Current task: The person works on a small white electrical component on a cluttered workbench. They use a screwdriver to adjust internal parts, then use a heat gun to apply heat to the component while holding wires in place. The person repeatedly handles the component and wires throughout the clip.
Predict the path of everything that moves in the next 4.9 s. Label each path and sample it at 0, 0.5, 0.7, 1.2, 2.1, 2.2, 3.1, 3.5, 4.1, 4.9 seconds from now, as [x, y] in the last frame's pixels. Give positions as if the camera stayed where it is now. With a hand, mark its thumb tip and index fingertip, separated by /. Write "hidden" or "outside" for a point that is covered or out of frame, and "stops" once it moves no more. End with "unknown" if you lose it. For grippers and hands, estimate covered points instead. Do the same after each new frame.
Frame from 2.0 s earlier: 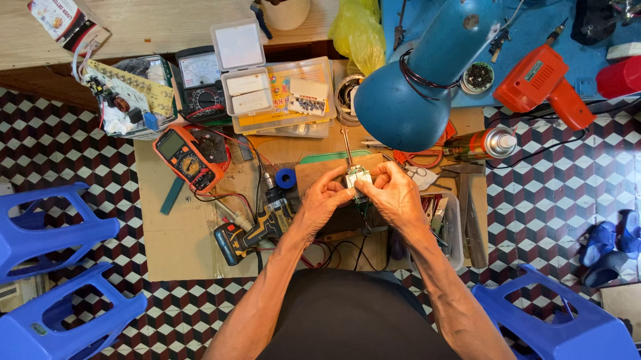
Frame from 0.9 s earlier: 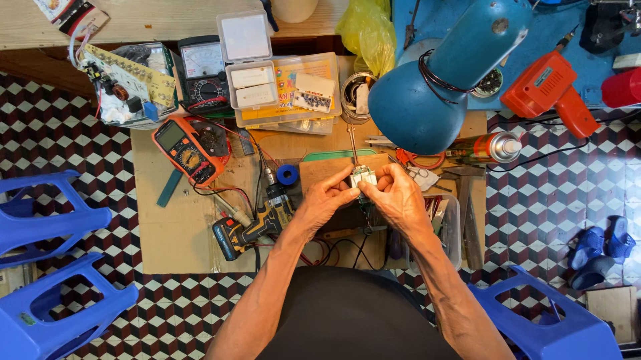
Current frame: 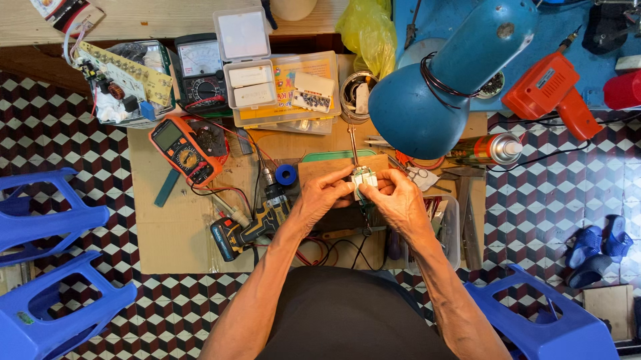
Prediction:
right hand: [363, 187]/[373, 180] [362, 187]/[373, 181] [361, 185]/[372, 181] [360, 179]/[374, 179] [362, 179]/[376, 182] [363, 179]/[376, 183] [364, 185]/[375, 182] [363, 186]/[375, 181] [364, 188]/[373, 181] [381, 181]/[375, 181]

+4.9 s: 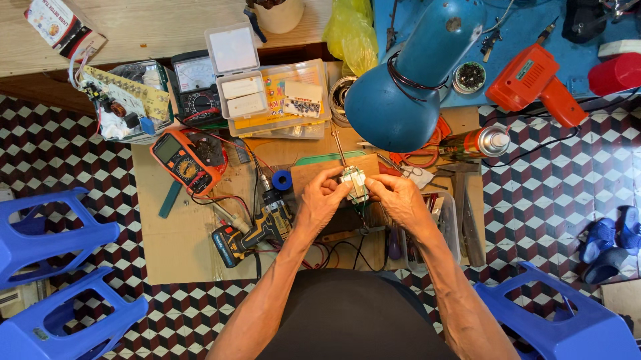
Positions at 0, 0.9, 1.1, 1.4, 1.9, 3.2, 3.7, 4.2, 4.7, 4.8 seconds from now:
left hand: [352, 185]/[342, 170] [361, 182]/[344, 170] [360, 182]/[343, 170] [361, 182]/[346, 170] [361, 181]/[345, 169] [360, 182]/[344, 169] [358, 181]/[341, 165] [352, 171]/[350, 162] stops

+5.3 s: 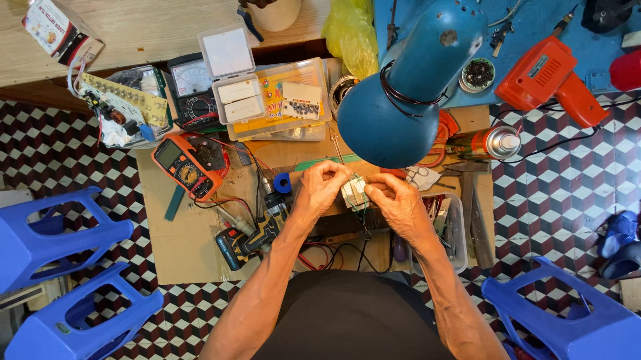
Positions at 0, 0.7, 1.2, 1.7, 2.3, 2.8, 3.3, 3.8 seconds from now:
small white electric motor with long metal shaft: [354, 190] [363, 192] [358, 196] [358, 202] [354, 202] [360, 201] [354, 198] [353, 191]
left hand: [346, 171]/[345, 173] [340, 188]/[341, 182] [365, 208]/[351, 181] [374, 211]/[346, 185] [374, 215]/[347, 186] [370, 217]/[351, 184] [353, 204]/[347, 182] [340, 187]/[337, 177]
right hand: [368, 189]/[369, 180] [349, 202]/[368, 188] [364, 216]/[362, 191] [366, 220]/[359, 190] [365, 223]/[358, 191] [366, 225]/[363, 190] [350, 211]/[361, 190] [341, 193]/[367, 195]

